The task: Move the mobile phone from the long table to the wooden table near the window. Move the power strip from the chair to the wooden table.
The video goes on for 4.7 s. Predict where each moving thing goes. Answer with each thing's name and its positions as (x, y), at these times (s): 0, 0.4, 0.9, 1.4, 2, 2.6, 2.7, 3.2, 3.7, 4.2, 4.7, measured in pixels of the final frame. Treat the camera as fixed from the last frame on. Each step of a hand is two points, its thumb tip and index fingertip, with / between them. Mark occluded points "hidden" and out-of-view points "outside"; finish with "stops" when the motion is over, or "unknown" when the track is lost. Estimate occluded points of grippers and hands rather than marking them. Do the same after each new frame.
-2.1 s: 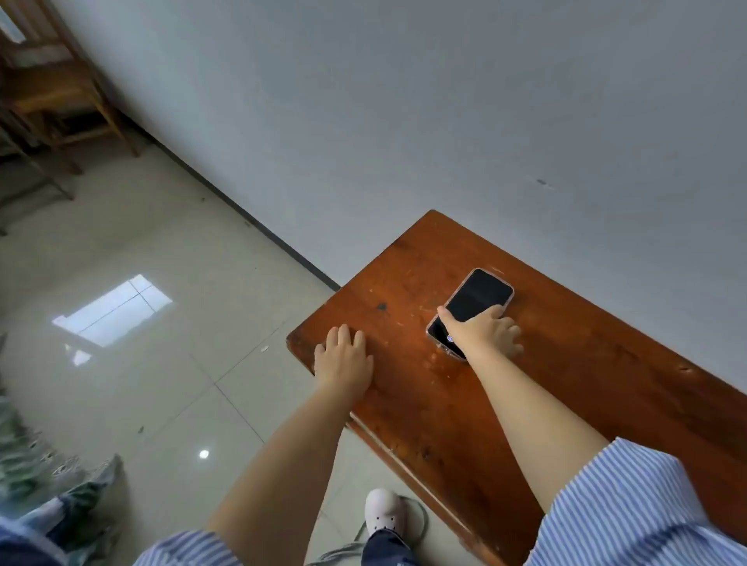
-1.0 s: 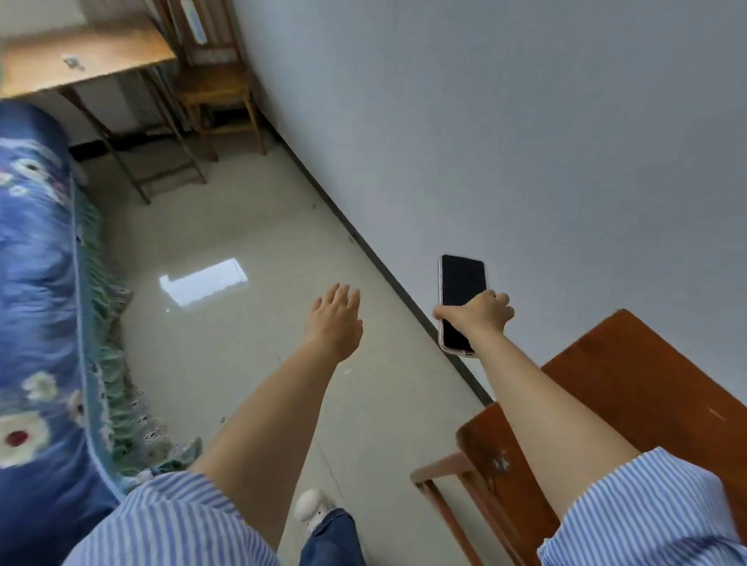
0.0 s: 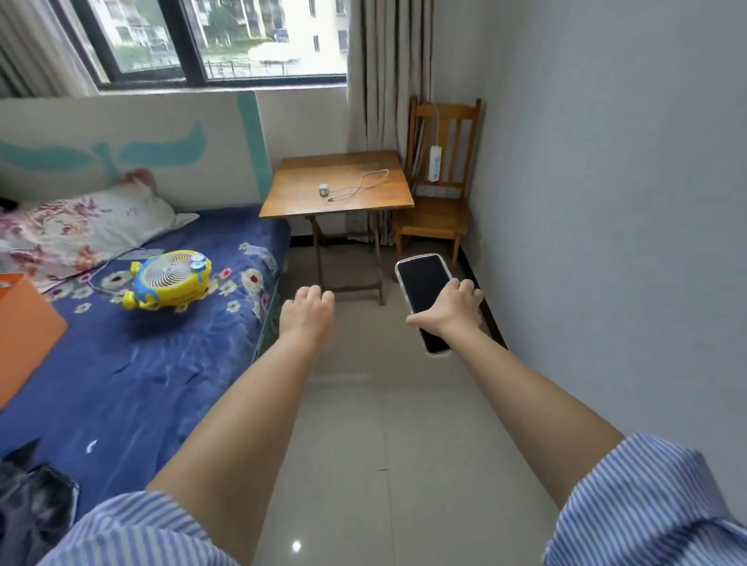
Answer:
black phone in clear case: (427, 298) (374, 209) (337, 170) (306, 165) (290, 189) stops
left hand: (323, 313)/(324, 299) (298, 207)/(296, 203) (288, 175)/(285, 173) (263, 172)/(261, 175) (271, 200)/(265, 198) (275, 200)/(268, 197) (280, 192)/(275, 189) (336, 147)/(336, 144) (399, 121)/(400, 113) (421, 106)/(420, 102) (430, 110)/(427, 113)
right hand: (405, 318)/(449, 288) (357, 217)/(386, 198) (327, 172)/(346, 158) (295, 165)/(311, 157) (281, 189)/(293, 181) (286, 186)/(294, 179) (294, 180)/(299, 176) (358, 142)/(363, 140) (426, 118)/(430, 115) (446, 101)/(448, 98) (448, 100)/(447, 99)

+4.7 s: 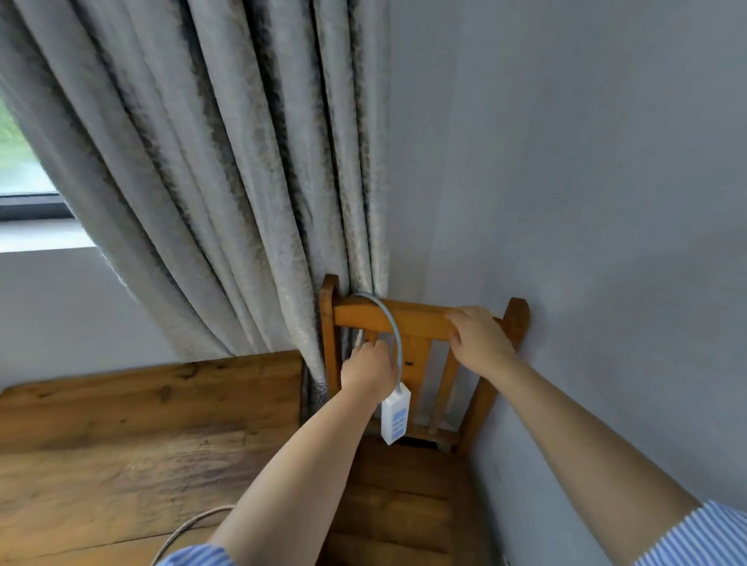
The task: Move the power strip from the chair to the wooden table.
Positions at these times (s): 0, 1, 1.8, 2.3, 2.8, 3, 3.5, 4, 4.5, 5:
white power strip: (396, 413) (296, 431) outside outside outside outside (13, 524) (132, 476) (141, 475) (128, 478)
left hand: (391, 355)/(381, 347) (323, 270)/(329, 291) (180, 388)/(186, 416) outside outside outside (86, 473)/(113, 463) (187, 451)/(205, 440) (168, 475)/(178, 455) outside
right hand: (452, 329)/(446, 314) (391, 314)/(375, 290) (227, 376)/(225, 367) (59, 555)/outside (101, 556)/outside (105, 541)/(124, 545) (194, 459)/(196, 452) (256, 459)/(258, 448) (256, 472)/(266, 454) outside

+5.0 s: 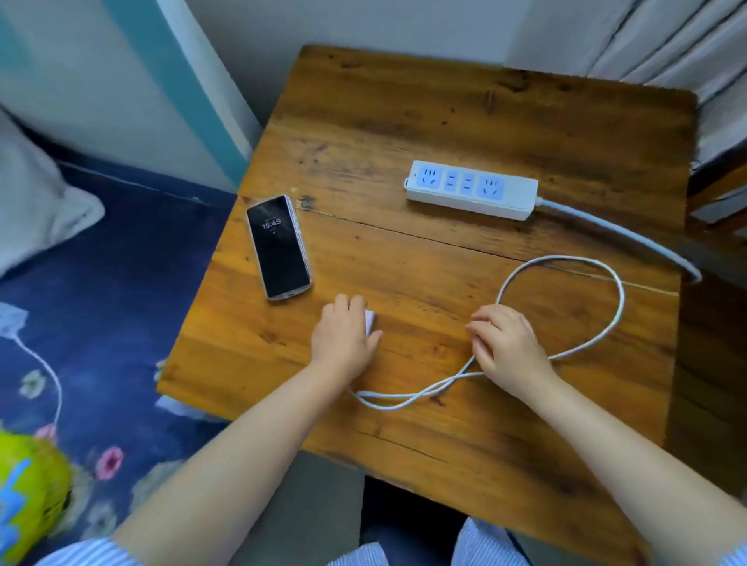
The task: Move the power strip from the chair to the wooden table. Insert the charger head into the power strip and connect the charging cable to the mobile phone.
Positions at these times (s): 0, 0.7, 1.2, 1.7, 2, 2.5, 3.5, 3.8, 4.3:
white charger head: (368, 321) (391, 312) (463, 276) (526, 179) (513, 172) (472, 179) hidden hidden (465, 176)
white charging cable: (490, 338) (477, 360) (482, 349) (472, 349) (475, 354) (558, 336) (551, 333) stops
left hand: (378, 327)/(359, 299) (360, 331)/(363, 325) (430, 291)/(431, 283) (433, 261)/(446, 268) (422, 250)/(424, 248) (394, 242)/(380, 212) (387, 251)/(378, 222) (340, 286)/(338, 262) (311, 272)/(244, 259)
right hand: (479, 347)/(473, 336) (469, 336)/(462, 335) (475, 267)/(476, 271) (522, 172)/(535, 162) (495, 182)/(523, 166) (474, 195)/(478, 168) (457, 185)/(455, 180) (435, 195)/(437, 185) (378, 360)/(389, 347)

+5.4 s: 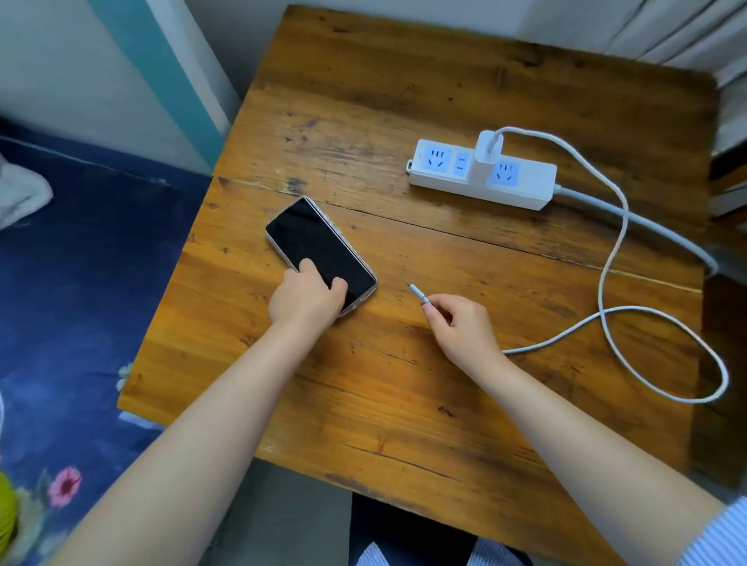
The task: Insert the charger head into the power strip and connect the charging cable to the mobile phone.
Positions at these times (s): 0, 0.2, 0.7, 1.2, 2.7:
black phone in clear case: (320, 253) (323, 254) (338, 254) (347, 255) (356, 220)
white charging cable: (602, 310) (608, 309) (613, 303) (594, 301) (594, 287)
left hand: (334, 279)/(305, 264) (325, 296)/(363, 239) (356, 295)/(385, 227) (363, 295)/(386, 222) (378, 262)/(403, 203)
right hand: (425, 301)/(418, 298) (432, 303)/(425, 298) (428, 286)/(418, 281) (415, 271)/(408, 289) (466, 265)/(455, 259)

